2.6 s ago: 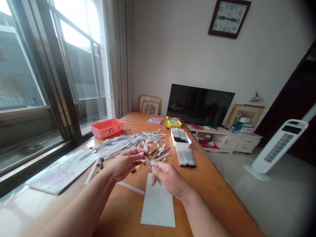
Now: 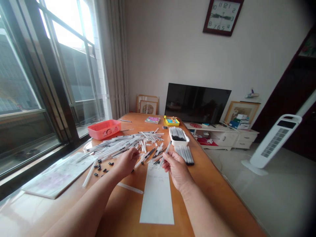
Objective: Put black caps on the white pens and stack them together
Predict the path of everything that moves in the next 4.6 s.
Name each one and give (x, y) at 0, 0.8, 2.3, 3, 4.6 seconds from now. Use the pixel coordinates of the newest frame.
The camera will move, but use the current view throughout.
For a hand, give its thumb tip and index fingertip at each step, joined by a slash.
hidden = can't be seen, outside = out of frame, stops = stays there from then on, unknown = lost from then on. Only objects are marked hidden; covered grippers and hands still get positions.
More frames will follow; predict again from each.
white pen: (165, 155) (164, 154) (160, 154) (191, 150) hidden
left hand: (140, 156)/(139, 157) (152, 161)/(150, 162) (148, 160)/(149, 161) (146, 156)/(146, 154) unknown
right hand: (164, 153)/(165, 157) (163, 153)/(163, 154) (171, 150)/(170, 152) (194, 152)/(195, 152) (177, 156)/(176, 155)

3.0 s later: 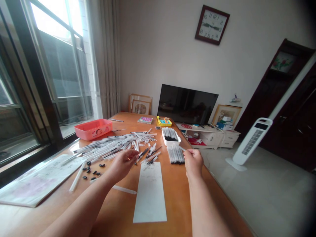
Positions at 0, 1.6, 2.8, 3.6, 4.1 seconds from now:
right hand: (186, 151)/(187, 151) (170, 156)/(169, 154) (160, 156)/(158, 156) (160, 153)/(159, 157) (160, 153)/(160, 158)

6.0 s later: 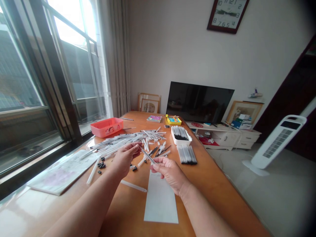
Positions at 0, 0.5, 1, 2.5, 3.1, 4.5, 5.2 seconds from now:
white pen: (155, 163) (155, 157) (155, 156) (154, 163) (152, 161) (152, 164) (154, 165)
left hand: (141, 146)/(142, 145) (132, 154)/(131, 154) (132, 158)/(133, 158) (143, 154)/(143, 153) (142, 146)/(143, 152) (143, 148)/(145, 149) (146, 149)/(147, 151)
right hand: (154, 165)/(153, 163) (157, 163)/(155, 163) (157, 162)/(155, 163) (155, 167)/(152, 167) stops

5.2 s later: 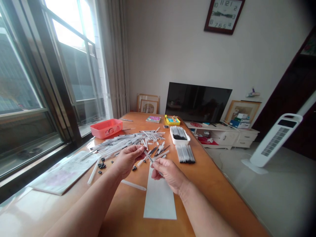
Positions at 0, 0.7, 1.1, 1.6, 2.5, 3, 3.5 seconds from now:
white pen: (153, 164) (154, 166) (159, 162) (162, 159) (164, 159) (166, 153) (166, 153)
left hand: (145, 148)/(146, 150) (146, 149)/(147, 152) (148, 150)/(150, 151) (146, 158)/(148, 155) (134, 158)/(136, 158) (150, 158)/(150, 159) (153, 159)/(154, 160)
right hand: (153, 162)/(152, 168) (153, 162)/(150, 170) (158, 157)/(155, 164) (161, 154)/(158, 161) (163, 153)/(160, 160) (168, 150)/(169, 151) (165, 152)/(165, 152)

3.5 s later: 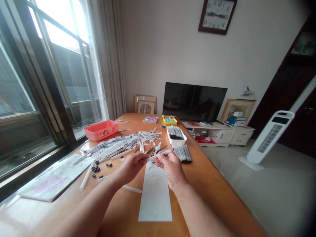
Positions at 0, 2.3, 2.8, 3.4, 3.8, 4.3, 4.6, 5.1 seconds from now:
white pen: (160, 154) (186, 150) hidden hidden hidden hidden hidden hidden
left hand: (148, 161)/(149, 161) (140, 155)/(142, 152) (140, 156)/(142, 154) (138, 154)/(140, 154) (127, 152)/(128, 153) (136, 165)/(134, 166) (130, 161)/(130, 164) (148, 162)/(148, 165)
right hand: (159, 152)/(160, 153) (185, 153)/(185, 157) (184, 156)/(185, 157) (183, 154)/(185, 156) (172, 154)/(172, 157) (165, 158)/(165, 160) (164, 158)/(164, 161) (167, 148)/(167, 155)

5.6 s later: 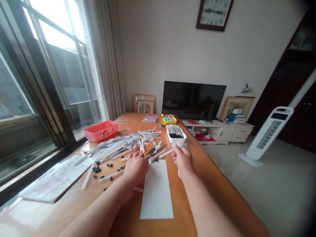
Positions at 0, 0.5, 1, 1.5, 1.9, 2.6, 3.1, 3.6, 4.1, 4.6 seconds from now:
white pen: (166, 153) (166, 153) (170, 151) (170, 149) (171, 150) (157, 155) (153, 162) (158, 151) (159, 149) (150, 156)
small black cap: hidden (156, 170) (156, 170) (156, 170) (156, 170) (156, 170) (156, 170) (156, 170) (148, 160) (141, 151)
left hand: (148, 164)/(147, 167) (141, 166)/(141, 168) (139, 160)/(138, 162) (140, 159)/(141, 162) (140, 159)/(141, 162) (144, 157)/(143, 157) (142, 155)/(145, 149) (147, 160)/(151, 154) (153, 172)/(158, 175) (143, 151)/(141, 154)
right hand: (174, 145)/(175, 152) (174, 145)/(174, 152) (180, 144)/(179, 149) (181, 144)/(179, 148) (181, 144)/(180, 148) (164, 153)/(164, 153) (153, 165)/(153, 166) (158, 157)/(158, 159) (160, 155)/(159, 157) (155, 163)/(153, 164)

